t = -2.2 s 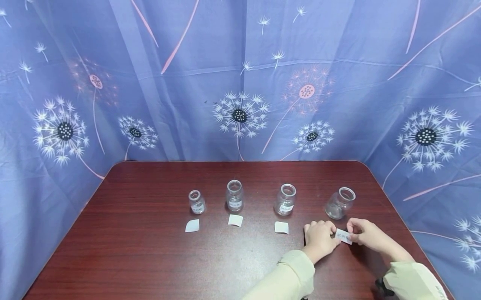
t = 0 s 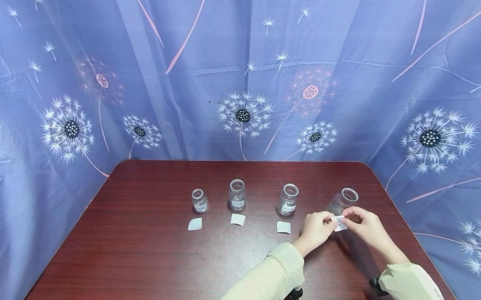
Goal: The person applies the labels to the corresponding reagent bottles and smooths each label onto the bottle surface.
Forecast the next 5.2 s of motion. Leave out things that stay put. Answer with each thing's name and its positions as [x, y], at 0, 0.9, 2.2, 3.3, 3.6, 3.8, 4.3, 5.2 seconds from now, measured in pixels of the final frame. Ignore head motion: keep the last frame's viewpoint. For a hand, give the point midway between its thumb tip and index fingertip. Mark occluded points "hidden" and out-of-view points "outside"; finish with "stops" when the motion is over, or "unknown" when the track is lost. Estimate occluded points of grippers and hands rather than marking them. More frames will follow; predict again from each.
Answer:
left hand: [339, 221] [340, 221] [338, 224] [339, 228] [337, 227] [337, 226] [337, 229] [330, 229]

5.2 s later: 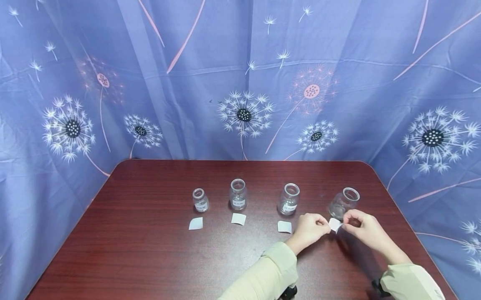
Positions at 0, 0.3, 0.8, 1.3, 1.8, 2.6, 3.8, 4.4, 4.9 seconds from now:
white printed sticker label: [340, 226] [343, 225] [346, 221] [345, 222] [348, 222] [342, 229] [346, 220] [348, 217] [347, 214]
left hand: [331, 229] [329, 229] [321, 230] [324, 234] [335, 231] [340, 222] [343, 220] [345, 216] [343, 215]
right hand: [347, 225] [351, 223] [356, 220] [353, 219] [354, 218] [345, 222] [355, 219] [359, 218] [359, 215]

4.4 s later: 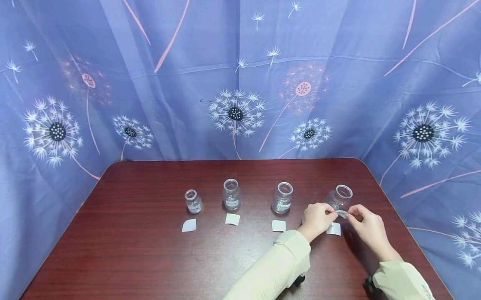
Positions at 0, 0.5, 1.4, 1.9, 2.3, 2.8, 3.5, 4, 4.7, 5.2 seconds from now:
left hand: [339, 213] [337, 213] [332, 210] [334, 202] [336, 203] stops
right hand: [352, 215] [352, 212] [350, 211] [350, 201] [346, 201] [346, 206] [349, 206] stops

